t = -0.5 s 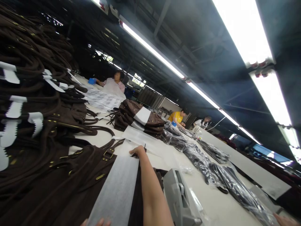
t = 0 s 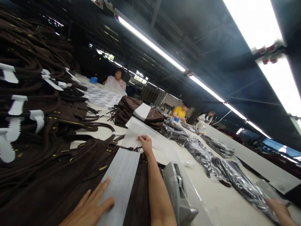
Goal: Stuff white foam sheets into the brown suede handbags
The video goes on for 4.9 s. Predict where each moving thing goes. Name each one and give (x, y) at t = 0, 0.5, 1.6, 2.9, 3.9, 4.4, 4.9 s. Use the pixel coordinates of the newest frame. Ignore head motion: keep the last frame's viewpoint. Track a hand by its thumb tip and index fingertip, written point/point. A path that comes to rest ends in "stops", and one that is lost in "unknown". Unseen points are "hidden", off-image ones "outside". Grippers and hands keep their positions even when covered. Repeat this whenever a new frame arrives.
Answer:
brown suede handbag bundle: (96, 187) (98, 180) (81, 212) (82, 203) (113, 185) (111, 189) (113, 186)
white foam strip: (120, 185) (122, 181) (102, 219) (101, 210) (115, 190) stops
left hand: (104, 221)/(111, 200) (105, 216)/(117, 196) (107, 195)/(115, 179) (117, 160)/(118, 154) (117, 191)/(125, 184) stops
right hand: (138, 136)/(138, 137) (144, 131)/(144, 133) (123, 191)/(121, 180) (118, 207)/(113, 195) (196, 201)/(197, 206) (186, 197)/(190, 202) (202, 204)/(202, 210)

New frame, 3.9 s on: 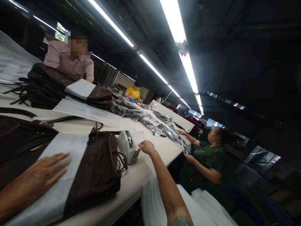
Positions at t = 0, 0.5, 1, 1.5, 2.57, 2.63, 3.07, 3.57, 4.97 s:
brown suede handbag bundle: (54, 166) (52, 170) (55, 167) (50, 170) (19, 183) (17, 183) (22, 181) (17, 183) (47, 171)
white foam strip: (59, 169) (59, 171) (60, 170) (56, 173) (51, 181) (50, 181) (55, 179) (53, 180) (55, 173)
left hand: (62, 168)/(73, 161) (63, 168)/(73, 160) (62, 168)/(74, 160) (64, 168)/(73, 160) (57, 174)/(73, 159) (57, 174)/(73, 159) (58, 174)/(73, 160) (58, 173)/(72, 159) (60, 165)/(71, 156)
right hand: (139, 146)/(140, 148) (132, 147)/(135, 148) (140, 143)/(140, 147) (140, 159)/(140, 164) (58, 175)/(58, 180) (55, 177)/(57, 180) unknown

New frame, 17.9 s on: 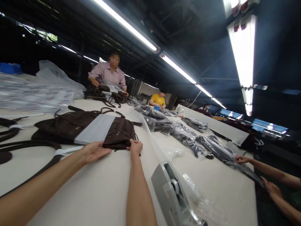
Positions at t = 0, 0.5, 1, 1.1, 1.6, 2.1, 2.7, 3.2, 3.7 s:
brown suede handbag bundle: (89, 130) (103, 131) (102, 123) (104, 120) (108, 120) stops
white foam strip: (95, 129) (104, 130) (101, 122) (101, 119) (101, 120) (101, 120) (101, 120) (101, 120) hidden
right hand: (131, 139)/(133, 141) (137, 138)/(139, 130) (105, 139)/(109, 131) (103, 139)/(106, 133) (99, 168)/(100, 161) (99, 175)/(101, 166) (71, 179)/(76, 164) unknown

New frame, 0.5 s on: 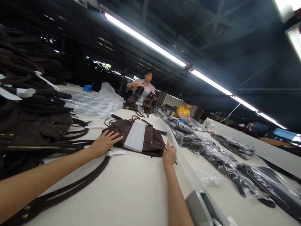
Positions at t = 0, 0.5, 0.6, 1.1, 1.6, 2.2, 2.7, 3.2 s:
brown suede handbag bundle: (134, 137) (134, 130) (136, 127) (139, 128) stops
white foam strip: (135, 136) (134, 129) (135, 127) (135, 127) (135, 127) (135, 127) (135, 127) hidden
left hand: (109, 142)/(122, 138) (108, 135)/(118, 129) (101, 135)/(112, 128) outside outside outside outside outside
right hand: (165, 150)/(167, 142) (138, 146)/(141, 138) (136, 146)/(139, 140) (132, 173)/(132, 166) (131, 179)/(132, 171) (116, 177)/(119, 164) outside outside

